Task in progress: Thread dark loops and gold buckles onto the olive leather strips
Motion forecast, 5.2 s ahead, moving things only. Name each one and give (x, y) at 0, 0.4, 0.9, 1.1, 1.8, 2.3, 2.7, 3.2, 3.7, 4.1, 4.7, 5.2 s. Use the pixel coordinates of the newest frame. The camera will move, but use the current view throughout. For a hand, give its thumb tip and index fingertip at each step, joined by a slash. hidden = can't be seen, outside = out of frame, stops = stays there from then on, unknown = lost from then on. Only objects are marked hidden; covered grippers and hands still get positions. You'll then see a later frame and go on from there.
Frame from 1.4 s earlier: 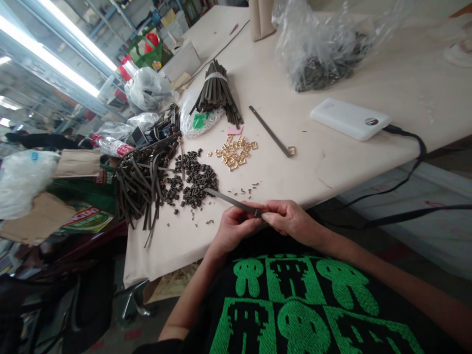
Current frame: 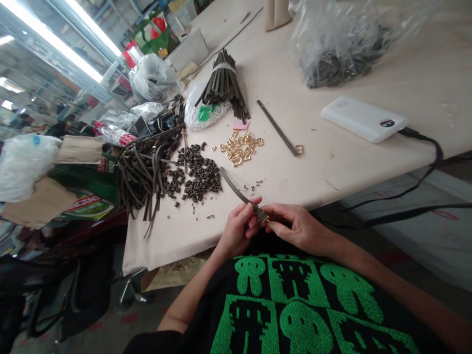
olive leather strip with fitted buckle: (241, 195) (241, 194) (222, 201) (206, 197) hidden hidden hidden hidden hidden hidden hidden hidden
olive leather strip: (277, 128) (277, 128) (277, 128) (277, 128) (277, 128) (276, 124) (277, 132) (247, 202) (293, 220) (303, 223) (324, 213) (300, 221)
left hand: (252, 204)/(261, 199) (256, 207)/(266, 201) (250, 214)/(259, 199) (227, 201)/(233, 194) (169, 165)/(162, 163) (206, 186)/(196, 176) (211, 186)/(204, 176) (228, 187)/(231, 175) (241, 188)/(258, 190) (267, 190)/(285, 194) (273, 196)/(278, 194) (215, 193)/(216, 189)
right hand: (267, 224)/(254, 221) (266, 219)/(264, 224) unknown

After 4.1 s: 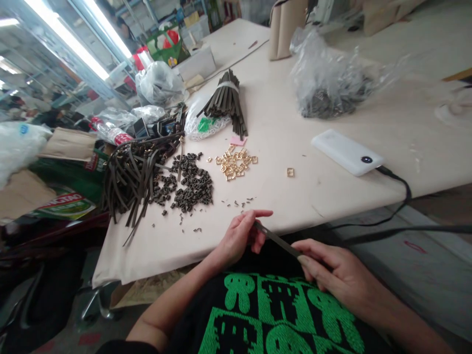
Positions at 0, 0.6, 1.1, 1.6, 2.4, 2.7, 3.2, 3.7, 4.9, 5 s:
olive leather strip: (286, 247) (307, 238) (283, 244) (270, 234) (248, 211) (246, 212) (242, 210) (243, 214) hidden hidden
small dark loop: hidden hidden hidden (202, 206) (203, 199) (211, 202) (223, 206) (233, 213) hidden hidden
left hand: (255, 210)/(272, 215) (260, 217)/(266, 215) (205, 205)/(206, 201) (204, 197)/(204, 199) (206, 199)/(207, 198) (210, 204)/(212, 198) (221, 204)/(221, 202) (229, 212)/(230, 208) (248, 228)/(253, 225) (249, 228)/(256, 227)
right hand: (297, 258)/(288, 256) (309, 240)/(305, 240) (285, 245)/(285, 247) (271, 236)/(271, 238) (249, 212)/(251, 218) (247, 214)/(250, 219) (243, 212)/(243, 214) (243, 215)/(244, 219) (243, 228)/(248, 236) (244, 229)/(251, 237)

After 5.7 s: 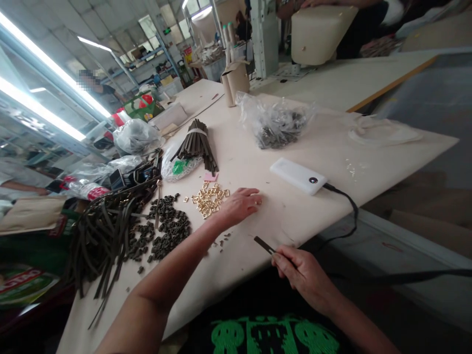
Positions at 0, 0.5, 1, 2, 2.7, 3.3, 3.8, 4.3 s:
olive leather strip: (270, 250) (285, 237) (269, 233) (248, 254) (253, 252) (246, 260) (243, 256) (237, 257)
gold square buckle: (258, 205) (259, 208) (253, 239) (235, 253) (242, 262) (230, 249) (244, 261) (241, 264)
left hand: (257, 208)/(265, 202) (258, 209)/(256, 208) (256, 242)/(248, 240) (233, 251)/(234, 251) (242, 266)/(240, 258) (229, 252)/(229, 249) (240, 261)/(231, 238) (238, 260)/(235, 264)
right hand: (274, 252)/(277, 270) (286, 240)/(283, 254) (268, 237)/(264, 246) (237, 259)/(237, 261) (242, 254)/(250, 265) (246, 263)/(252, 284) (243, 260)/(248, 279) (242, 268)/(247, 287)

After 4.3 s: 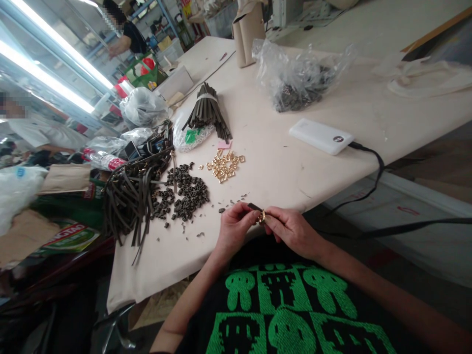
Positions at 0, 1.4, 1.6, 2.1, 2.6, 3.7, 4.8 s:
olive leather strip: (258, 209) (253, 211) (252, 211) (254, 212) (253, 216) (248, 228) (241, 182)
gold square buckle: (262, 215) (263, 217) (262, 217) (262, 220) (260, 216) (250, 218) (253, 206)
left hand: (260, 211)/(256, 215) (261, 214)/(259, 218) (260, 216)/(260, 215) (260, 216)/(260, 212) (254, 217)/(262, 212) (247, 222)/(251, 223) (254, 207)/(255, 211)
right hand: (264, 217)/(268, 233) (263, 222)/(267, 236) (264, 222)/(267, 237) (262, 221)/(268, 239) (261, 219)/(266, 232) (249, 209)/(255, 213) (252, 208)/(254, 217)

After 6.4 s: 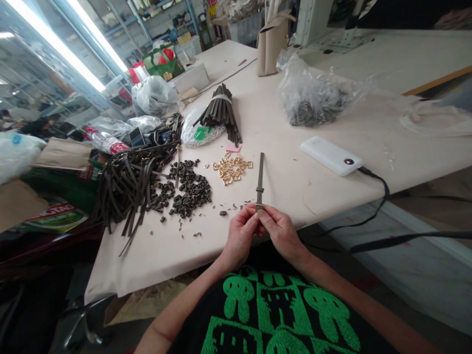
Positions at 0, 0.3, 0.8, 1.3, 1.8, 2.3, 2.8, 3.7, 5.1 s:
olive leather strip: (260, 182) (258, 184) (260, 185) (253, 188) (252, 189) (249, 191) (248, 192) (251, 183) (234, 181)
gold square buckle: (259, 207) (261, 208) (265, 210) (257, 215) (258, 215) (257, 219) (257, 222) hidden hidden
small dark loop: (260, 190) (259, 190) (261, 189) (254, 195) (253, 197) (250, 201) (250, 204) (253, 198) (252, 210)
small dark loop: (223, 213) (223, 213) (222, 213) (241, 208) (251, 207) (252, 211) (255, 218) (256, 206) (257, 214)
left hand: (263, 215)/(263, 216) (266, 215)/(266, 213) (224, 216)/(227, 212) (245, 212)/(237, 215) (250, 208)/(246, 213) (252, 212)/(248, 212) (258, 223)/(257, 218) (255, 209)/(260, 209) (251, 210)/(253, 209)
right hand: (257, 211)/(248, 210) (259, 208)/(253, 216) (261, 209)/(257, 215) (255, 216)/(255, 226) (257, 217)/(259, 231) (257, 221)/(259, 235) (256, 225)/(256, 236) (258, 216)/(249, 220) (259, 216)/(259, 227)

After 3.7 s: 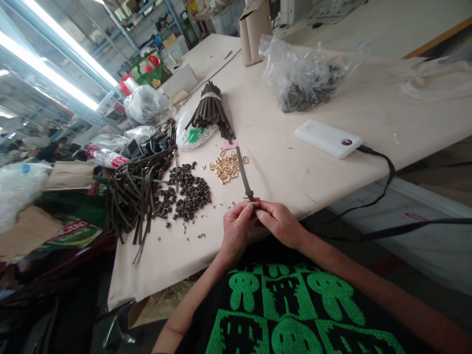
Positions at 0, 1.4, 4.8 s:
olive leather strip: (245, 179) (228, 179) hidden
small dark loop: (249, 194) (249, 205) hidden
left hand: (252, 205)/(258, 203) (248, 205)/(251, 204) (235, 129)/(227, 130)
right hand: (256, 211)/(249, 216) (257, 211)/(258, 222) (258, 212)/(252, 212)

